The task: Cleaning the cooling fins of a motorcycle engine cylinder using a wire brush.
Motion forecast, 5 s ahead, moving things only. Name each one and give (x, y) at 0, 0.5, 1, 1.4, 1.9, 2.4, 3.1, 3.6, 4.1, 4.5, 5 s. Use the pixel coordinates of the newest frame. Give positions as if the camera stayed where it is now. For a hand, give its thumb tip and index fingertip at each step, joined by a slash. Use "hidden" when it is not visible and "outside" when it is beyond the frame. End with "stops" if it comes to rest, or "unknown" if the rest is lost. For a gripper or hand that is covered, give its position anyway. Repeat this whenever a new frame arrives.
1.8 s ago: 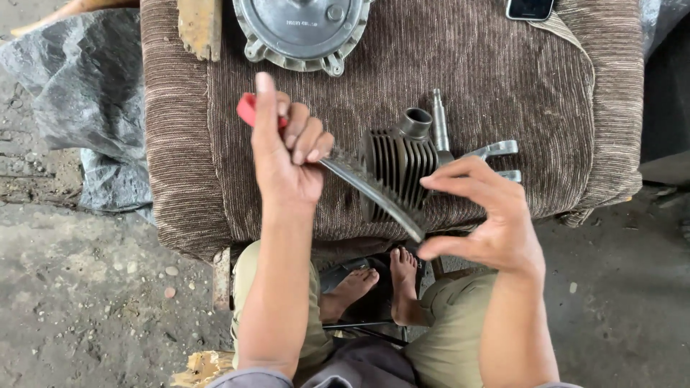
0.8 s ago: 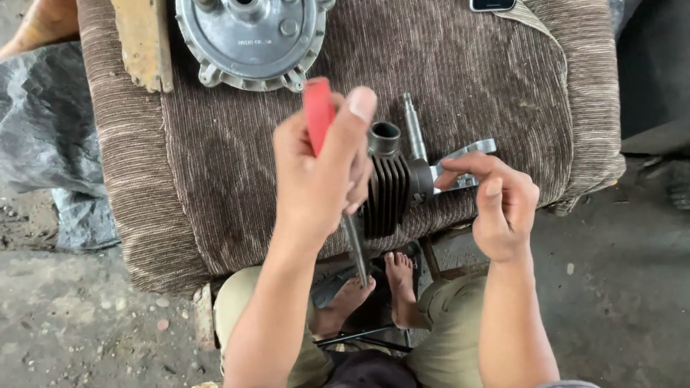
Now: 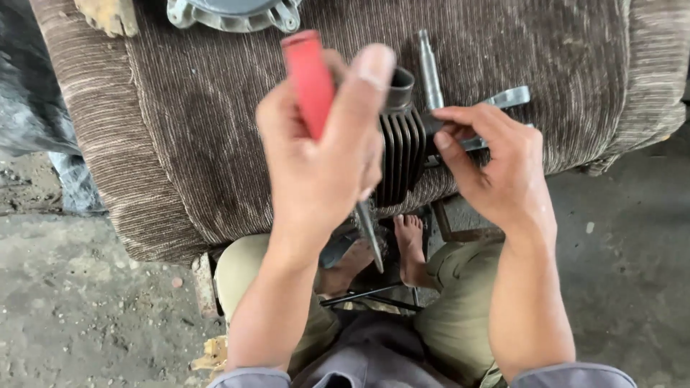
wire brush with red handle: (350, 178) (387, 183) (374, 175) (345, 173) (389, 180) (366, 178) (340, 181) (322, 168) (333, 177) (366, 194) (412, 204)
finned engine cylinder: (397, 151) (386, 99) (404, 115) (397, 151) (384, 91) (410, 156) (394, 154) (386, 144) (388, 144) (404, 153) (362, 142)
left hand: (397, 69)/(367, 134) (463, 122)/(400, 165) (437, 123)/(404, 168) (404, 94)/(356, 163) (456, 124)/(397, 169) (416, 104)/(378, 158) (384, 99)/(375, 135) (245, 63)/(253, 101) (268, 56)/(267, 103) (402, 99)/(388, 142) (476, 179)/(460, 127)
right hand: (440, 133)/(434, 113) (454, 144)/(435, 113) (445, 135)/(436, 113) (439, 132)/(434, 112) (457, 143)/(435, 115) (439, 135)/(434, 114) (438, 136)/(431, 114) (437, 136)/(430, 114) (438, 138)/(432, 116) (443, 134)/(437, 116) (500, 208)/(470, 137)

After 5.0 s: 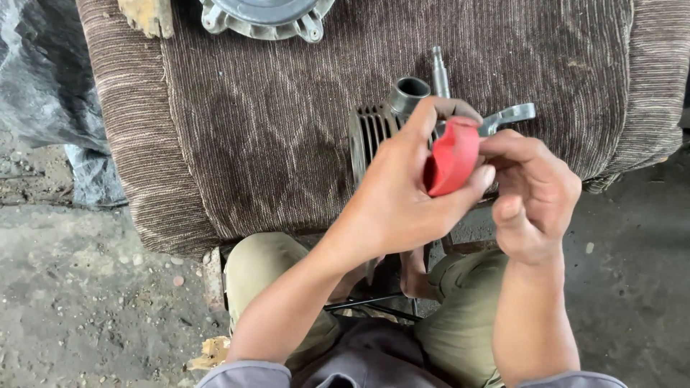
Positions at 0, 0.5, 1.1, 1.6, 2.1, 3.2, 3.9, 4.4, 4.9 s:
wire brush with red handle: (426, 199) (439, 203) (455, 248) (493, 85) (558, 132) (687, 166) (554, 138) (515, 176) (551, 213)
finned engine cylinder: (383, 135) (383, 135) (383, 135) (383, 135) (383, 135) (397, 166) (384, 171) stops
left hand: (486, 177)/(473, 130) (461, 217)/(467, 156) (411, 196)/(436, 100) (471, 169)/(476, 125) (461, 166)/(466, 150) (386, 88)/(387, 73) (368, 81)/(372, 70) stops
right hand: (508, 205)/(480, 143) (485, 195)/(485, 191) (517, 145)/(528, 159) (459, 162)/(453, 144) (485, 169)/(485, 142) (621, 144)/(636, 119) (495, 151)/(497, 140) (460, 221)/(451, 210) (464, 233)/(472, 208)

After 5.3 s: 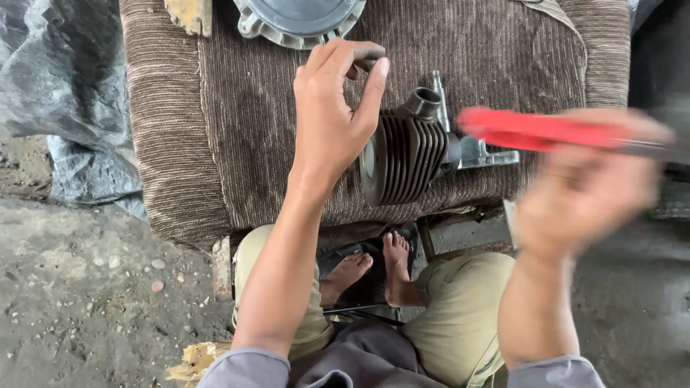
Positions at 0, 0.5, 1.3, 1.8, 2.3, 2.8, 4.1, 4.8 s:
wire brush with red handle: (636, 145) (540, 146) (436, 227) (425, 240) (422, 260) (425, 236) (422, 245) (419, 243)
left hand: (383, 65)/(386, 62) (374, 61)/(378, 58) (386, 72)/(390, 68) (390, 75)/(392, 70) (395, 78)/(396, 75) (396, 75)/(395, 76) (395, 72)/(392, 76) (393, 73)/(387, 82)
right hand: (549, 136)/(523, 123) (485, 179)/(482, 155) (424, 266)/(431, 252) (432, 278)/(436, 256) (422, 297)/(426, 275) (421, 272)/(430, 246) (416, 274)/(426, 251) (412, 277)/(422, 252)

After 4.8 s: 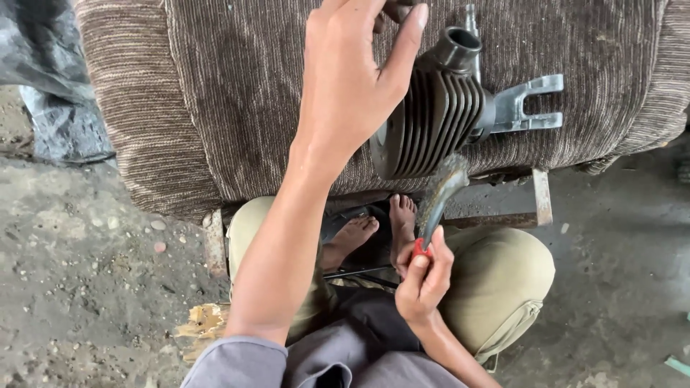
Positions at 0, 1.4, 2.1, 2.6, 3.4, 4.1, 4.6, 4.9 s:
wire brush with red handle: (431, 219) (446, 191) (431, 214) (449, 182) (440, 189) (435, 193) (430, 200) (423, 206)
left hand: (417, 8)/(407, 21) (419, 6)/(416, 11) (418, 7)/(411, 22) (418, 7)/(410, 23) (419, 10)/(415, 19) (423, 15)/(422, 19) (423, 17)/(423, 19) (425, 22)/(428, 24)
right hand: (422, 256)/(435, 230) (431, 238)/(449, 205) (417, 254)/(433, 226) (432, 234)/(451, 199) (421, 236)/(440, 201) (419, 240)/(434, 201) (415, 244)/(429, 207) (410, 246)/(422, 212)

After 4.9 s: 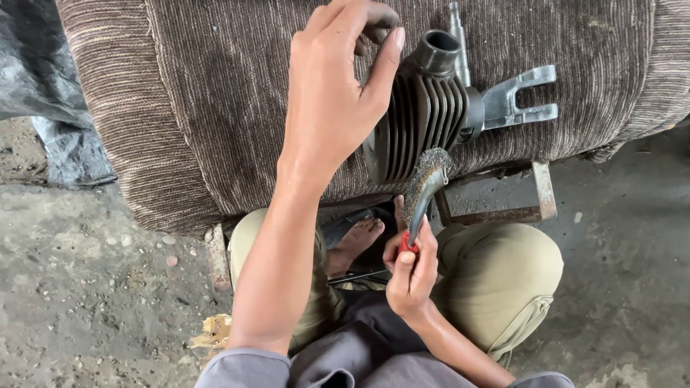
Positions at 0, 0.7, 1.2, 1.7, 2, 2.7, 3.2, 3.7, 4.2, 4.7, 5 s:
wire brush with red handle: (418, 210) (432, 209) (453, 178) (446, 189) (455, 176) (452, 183) (444, 194) (452, 176) (446, 188) (452, 180) (452, 177)
left hand: (394, 33)/(398, 34) (393, 34)/(396, 33) (407, 43)/(404, 41) (408, 46)/(405, 43) (410, 48)/(404, 43) (409, 53)/(402, 43) (406, 57)/(401, 43) (409, 57)/(400, 44) (406, 60)/(399, 44) stops
right hand: (407, 251)/(418, 216) (422, 256)/(433, 220) (438, 234)/(453, 195) (431, 239)/(449, 200) (437, 230)/(456, 190) (437, 236)/(454, 195) (432, 243)/(447, 204) (435, 232)/(453, 192) (433, 242)/(449, 202) (435, 236)/(453, 196) (436, 232)/(453, 192)

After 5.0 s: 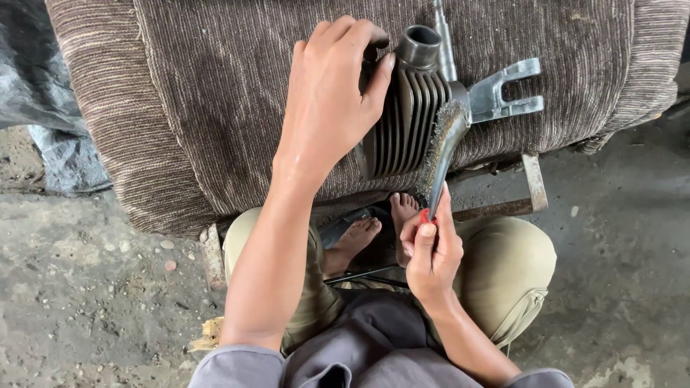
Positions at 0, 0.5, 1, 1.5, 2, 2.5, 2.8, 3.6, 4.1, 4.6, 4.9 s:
wire brush with red handle: (440, 170) (442, 168) (435, 184) (442, 167) (437, 177) (439, 172) (442, 165) (439, 174) (441, 162) (441, 167) (440, 169)

